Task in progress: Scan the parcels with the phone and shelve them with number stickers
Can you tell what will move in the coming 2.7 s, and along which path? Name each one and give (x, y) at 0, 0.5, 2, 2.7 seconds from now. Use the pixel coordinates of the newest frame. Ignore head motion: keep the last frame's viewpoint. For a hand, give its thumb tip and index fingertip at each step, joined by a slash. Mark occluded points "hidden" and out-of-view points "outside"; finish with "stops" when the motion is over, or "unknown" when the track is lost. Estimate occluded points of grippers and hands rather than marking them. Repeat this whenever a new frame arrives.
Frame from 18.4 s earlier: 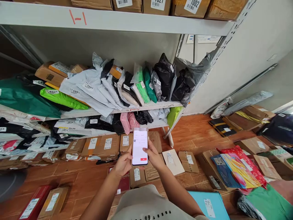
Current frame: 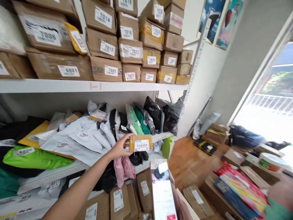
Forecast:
smartphone: (163, 193) (175, 212) (190, 215) outside
small brown cardboard parcel with white label: (141, 144) (157, 154) (164, 154) (166, 154)
left hand: (132, 153)/(134, 135) (150, 167)/(150, 145) (158, 166)/(156, 143) (160, 166)/(157, 145)
right hand: (178, 192)/(168, 174) (197, 215)/(170, 189) outside/(185, 194) outside/(193, 198)

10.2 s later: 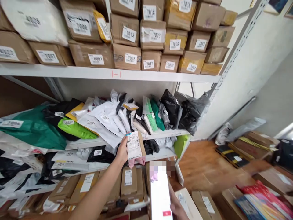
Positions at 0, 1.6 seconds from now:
small brown cardboard parcel with white label: (136, 145) (149, 159)
left hand: (129, 137)/(130, 134) (146, 156)/(147, 156)

